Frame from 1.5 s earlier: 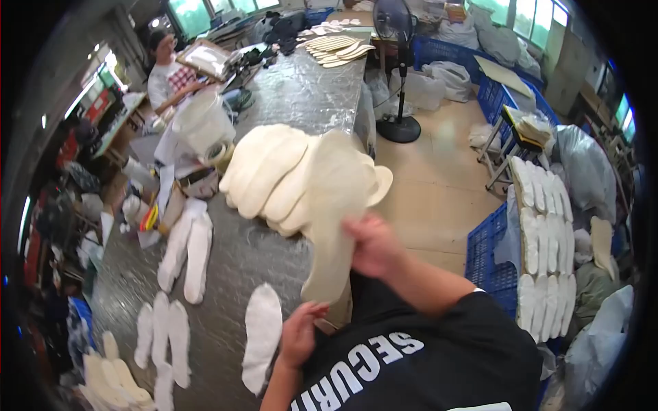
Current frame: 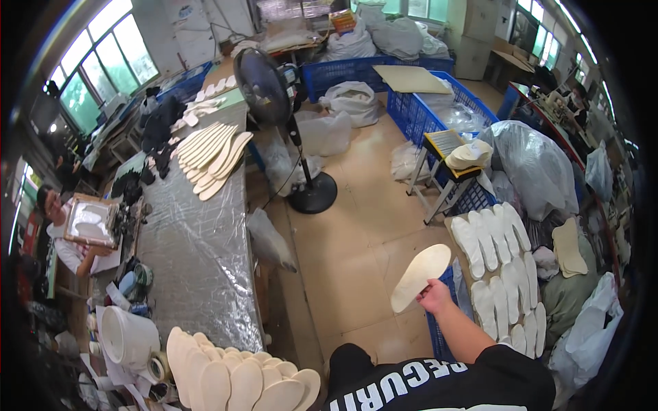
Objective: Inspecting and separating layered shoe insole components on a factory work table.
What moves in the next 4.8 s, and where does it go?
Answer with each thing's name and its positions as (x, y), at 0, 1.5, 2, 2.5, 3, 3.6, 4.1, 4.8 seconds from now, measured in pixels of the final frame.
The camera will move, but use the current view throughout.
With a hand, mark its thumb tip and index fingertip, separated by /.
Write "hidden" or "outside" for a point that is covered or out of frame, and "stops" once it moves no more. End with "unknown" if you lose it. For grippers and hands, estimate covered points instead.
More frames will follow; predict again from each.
cream flat insole: (421, 276) (378, 129) (363, 80) (336, 58) (288, 49) (286, 54) hidden hidden
left hand: (321, 390)/(320, 385) (349, 122)/(351, 124) (309, 111)/(310, 114) (285, 121)/(276, 125) (290, 138)/(279, 139) (289, 130)/(284, 133) (346, 128)/(348, 132) (403, 143)/(403, 147)
right hand: (427, 280)/(421, 279) (402, 101)/(396, 100) (375, 69)/(371, 67) (348, 46)/(345, 44) (305, 38)/(301, 39) (337, 106)/(336, 106) (326, 98)/(324, 99) (326, 130)/(322, 133)

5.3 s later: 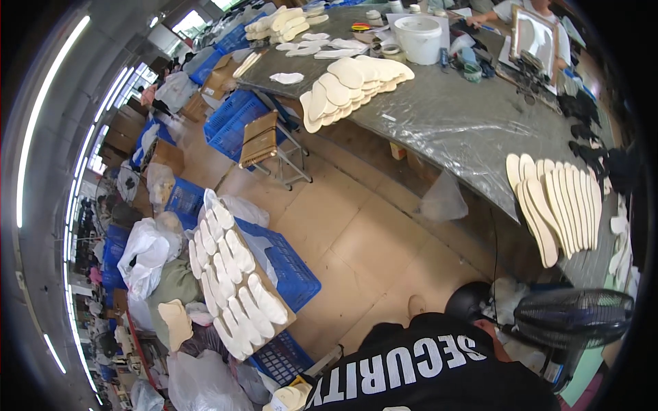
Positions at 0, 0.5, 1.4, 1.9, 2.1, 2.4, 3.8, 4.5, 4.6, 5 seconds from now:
cream flat insole marked 6: (347, 72) (347, 72) (347, 76) (289, 35) (278, 29) (284, 37) (291, 49) (281, 92) stops
white fleece insole: (287, 78) (287, 78) (287, 78) (287, 78) (287, 78) (287, 78) (287, 78) (301, 86) stops
left hand: (333, 354)/(334, 352) (302, 293)/(303, 293) (264, 174)/(267, 176) (302, 83)/(305, 79) (292, 68)/(299, 61) (302, 73)/(307, 63) (287, 65)/(300, 46) (267, 88)/(281, 80) (268, 89)/(284, 81) (270, 91)/(287, 83)
right hand: (473, 340)/(475, 339) (431, 261)/(434, 266) (385, 103)/(392, 110) (324, 72)/(319, 67) (295, 60)/(291, 57) (298, 69)/(298, 65) (289, 48)/(304, 47) (301, 96)/(303, 96) stops

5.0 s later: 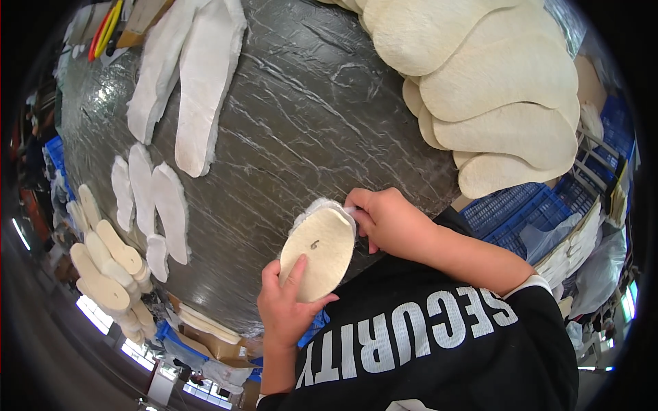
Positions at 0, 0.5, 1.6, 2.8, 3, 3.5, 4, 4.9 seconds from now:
cream flat insole marked 6: (315, 258) (313, 258) (313, 256) (326, 254) (331, 253) (324, 218) (306, 201) (312, 195)
white fleece insole: (321, 207) (316, 208) (311, 209) (299, 238) (302, 240) (289, 211) (336, 147) (328, 138)
left hand: (336, 301)/(300, 259) (335, 302)/(299, 260) (329, 296)/(303, 257) (344, 296)/(317, 252) (347, 295)/(322, 252) (344, 269)/(318, 219) (324, 252)/(292, 200) (324, 244)/(285, 197)
right hand: (354, 217)/(347, 212) (359, 220)/(342, 208) (353, 215)/(341, 208) (358, 220)/(360, 216) (363, 219)/(365, 214) (360, 174)/(358, 169) (362, 197)/(354, 188) (356, 197)/(337, 165)

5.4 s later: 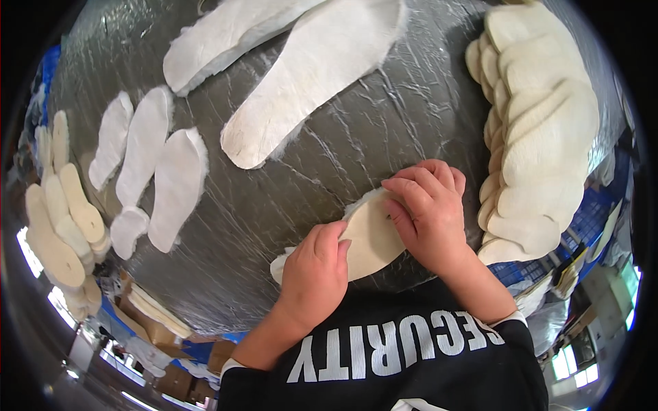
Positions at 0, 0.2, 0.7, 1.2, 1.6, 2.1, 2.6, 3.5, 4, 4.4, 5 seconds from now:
cream flat insole marked 6: (368, 238) (372, 241) (356, 249) (356, 245) (354, 244) (344, 245) (346, 250) (322, 236) (345, 289) (363, 291) (365, 284)
white fleece insole: (347, 214) (353, 213) (333, 229) (328, 226) (328, 222) (316, 229) (320, 229) (298, 240) (353, 291) (372, 301) (368, 292)
left hand: (344, 246)/(341, 226) (348, 239)/(345, 227) (322, 258)/(309, 240) (304, 254)/(293, 255) (305, 245)/(297, 245) (295, 259)/(284, 249) (298, 252)/(297, 243) (249, 234)/(258, 232) (315, 311)/(308, 313) (346, 304)/(339, 305) (349, 294)/(342, 297)
right hand: (392, 207)/(388, 186) (396, 205)/(394, 187) (381, 210)/(374, 196) (366, 216)/(354, 207) (363, 215)/(358, 209) (340, 243)/(328, 231) (324, 252)/(320, 246) (363, 254)/(312, 195) (353, 288)/(321, 273) (344, 279)/(329, 292) (384, 308)/(380, 282)

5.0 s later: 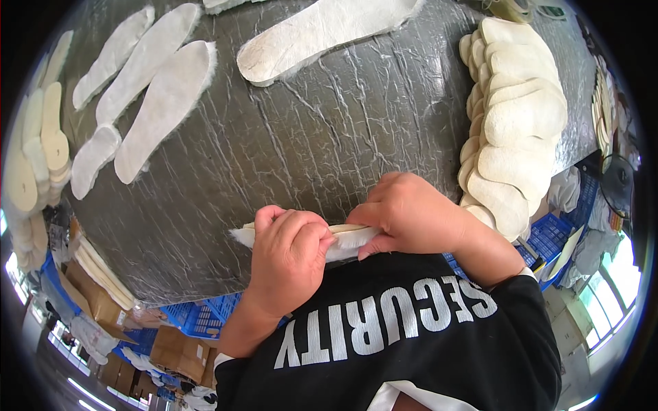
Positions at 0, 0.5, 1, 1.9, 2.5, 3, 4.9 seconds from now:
cream flat insole marked 6: (347, 228) (345, 241) (338, 243) (332, 244) (332, 246) (331, 245) (347, 208)
white fleece insole: (347, 241) (349, 257) (339, 258) (332, 260) (334, 261) (331, 262) (277, 253)
left hand: (328, 239)/(323, 238) (337, 246)/(331, 245) (318, 252)/(311, 252) (306, 260)/(299, 251) (313, 256)/(304, 255) (306, 251)/(299, 254) (305, 272)/(284, 240)
right hand: (367, 258)/(362, 230) (361, 249)/(356, 235) (363, 249)/(359, 237) (352, 251)/(360, 243) (346, 249)/(349, 242) (354, 251)/(356, 243) (341, 246)/(328, 241)

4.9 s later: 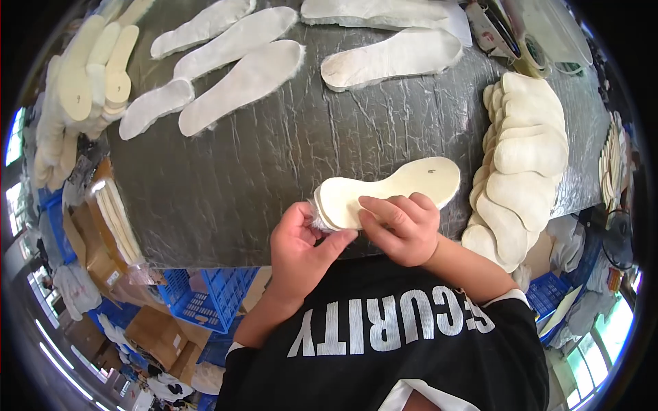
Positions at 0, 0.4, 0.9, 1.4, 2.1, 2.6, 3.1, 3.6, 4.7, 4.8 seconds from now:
cream flat insole marked 6: (386, 191) (362, 201) (353, 211) (376, 212) (375, 216) (358, 211) (385, 227) (386, 243) (351, 229) (332, 207)
white fleece insole: (321, 218) (332, 189) (336, 201) (345, 222) (344, 214) (351, 196) (341, 216) (375, 264) (316, 182) (297, 164)
left hand: (344, 234)/(329, 209) (315, 223)/(304, 207) (323, 216)/(313, 197) (335, 239)/(334, 226) (340, 237)/(337, 225) (342, 222)/(322, 195) (337, 204)/(343, 187) (354, 239)/(352, 235) (312, 200)/(305, 193) (288, 187)/(283, 177)
right hand: (372, 226)/(365, 215) (352, 205)/(352, 162) (343, 226)/(349, 207) (348, 240)/(350, 217) (359, 234)/(365, 217) (358, 220)/(362, 206) (372, 186)/(364, 195) (356, 206)/(338, 202) (328, 202)/(327, 182) (327, 206)/(330, 186)

